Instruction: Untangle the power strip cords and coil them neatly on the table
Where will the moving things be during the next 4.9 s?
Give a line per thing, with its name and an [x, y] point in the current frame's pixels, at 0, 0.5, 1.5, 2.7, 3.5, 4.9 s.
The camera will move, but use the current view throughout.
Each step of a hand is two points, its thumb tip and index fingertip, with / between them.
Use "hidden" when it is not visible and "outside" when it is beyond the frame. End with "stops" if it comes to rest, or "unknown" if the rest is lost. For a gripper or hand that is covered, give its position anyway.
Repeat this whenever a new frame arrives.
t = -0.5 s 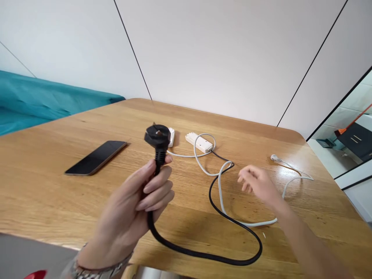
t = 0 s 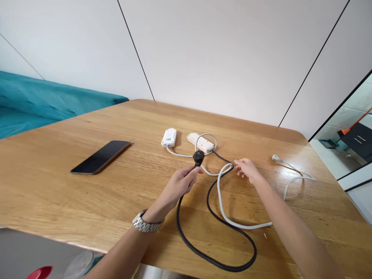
white power strip with light grey cord: [169, 138] [169, 138] [170, 138] [193, 147] stops
left hand: [202, 168]/[200, 174] [222, 191]/[215, 197] [230, 171]/[228, 166] [115, 82]/[144, 90] [183, 103]/[173, 133] [131, 109]/[135, 139]
right hand: [233, 161]/[235, 167] [231, 178]/[232, 185] [255, 154]/[254, 161] [258, 148]/[256, 142] [273, 147]/[287, 156] [223, 174]/[223, 177]

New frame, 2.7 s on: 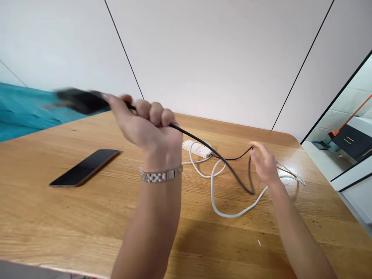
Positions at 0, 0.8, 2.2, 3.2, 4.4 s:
cream power strip with black cord: [198, 149] [196, 149] [197, 153] [243, 145] [246, 169]
left hand: [100, 93]/[130, 101] [171, 112]/[160, 142] [117, 119]/[120, 149] [259, 152]/[241, 159] [229, 124]/[214, 146]
right hand: [250, 153]/[249, 147] [265, 151]/[279, 160] [216, 180]/[216, 184] [290, 154]/[245, 138] [243, 178]/[236, 160]

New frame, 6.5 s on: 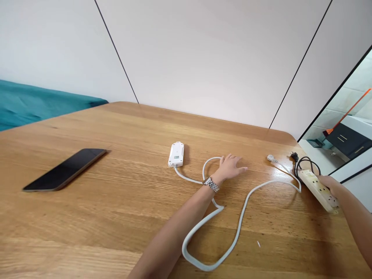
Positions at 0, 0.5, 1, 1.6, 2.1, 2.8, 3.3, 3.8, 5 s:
cream power strip with black cord: [308, 185] [316, 191] stops
white power strip with light grey cord: [176, 154] [176, 154] [177, 154] [211, 179] [179, 154] [172, 157] [199, 172] [185, 159] [217, 160]
left hand: [246, 168]/[243, 159] [226, 160]/[223, 153] [252, 160]/[251, 163] [157, 106]/[169, 117] [116, 89]/[124, 124] [237, 131]/[235, 144] [118, 115]/[121, 147] [113, 120]/[112, 163] [207, 111]/[204, 141]

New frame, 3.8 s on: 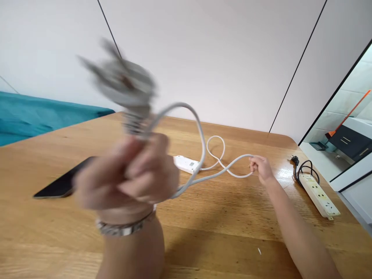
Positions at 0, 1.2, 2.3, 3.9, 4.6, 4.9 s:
white power strip with light grey cord: [187, 164] [219, 164] [202, 190] [224, 180] [239, 158] [238, 158]
left hand: [120, 132]/[117, 170] [205, 119]/[203, 147] [150, 112]/[156, 131] [191, 123]/[196, 152] [231, 150]/[229, 156] [230, 153]/[231, 159]
right hand: [249, 157]/[253, 165] [227, 165]/[230, 168] [255, 149]/[255, 160] [220, 193]/[217, 178] [246, 161]/[245, 160] [247, 162]/[246, 162]

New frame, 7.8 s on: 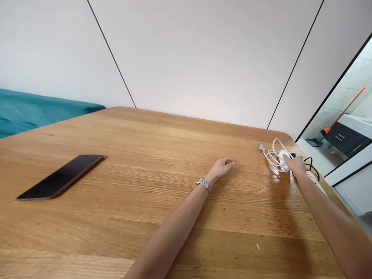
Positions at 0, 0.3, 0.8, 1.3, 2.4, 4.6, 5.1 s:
cream power strip with black cord: [314, 178] [314, 178] [314, 178] [314, 178] [314, 178] hidden [320, 195]
left hand: [235, 164]/[235, 163] [234, 163]/[234, 165] [225, 187]/[218, 194] stops
right hand: [283, 155]/[295, 156] [297, 145]/[293, 146] [306, 172]/[311, 173] [251, 192]/[263, 201] [251, 194]/[265, 202] unknown

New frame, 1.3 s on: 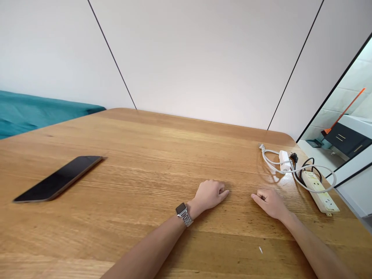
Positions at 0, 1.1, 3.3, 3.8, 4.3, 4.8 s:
cream power strip with black cord: [319, 191] [319, 191] hidden [323, 195] [342, 171] [368, 138]

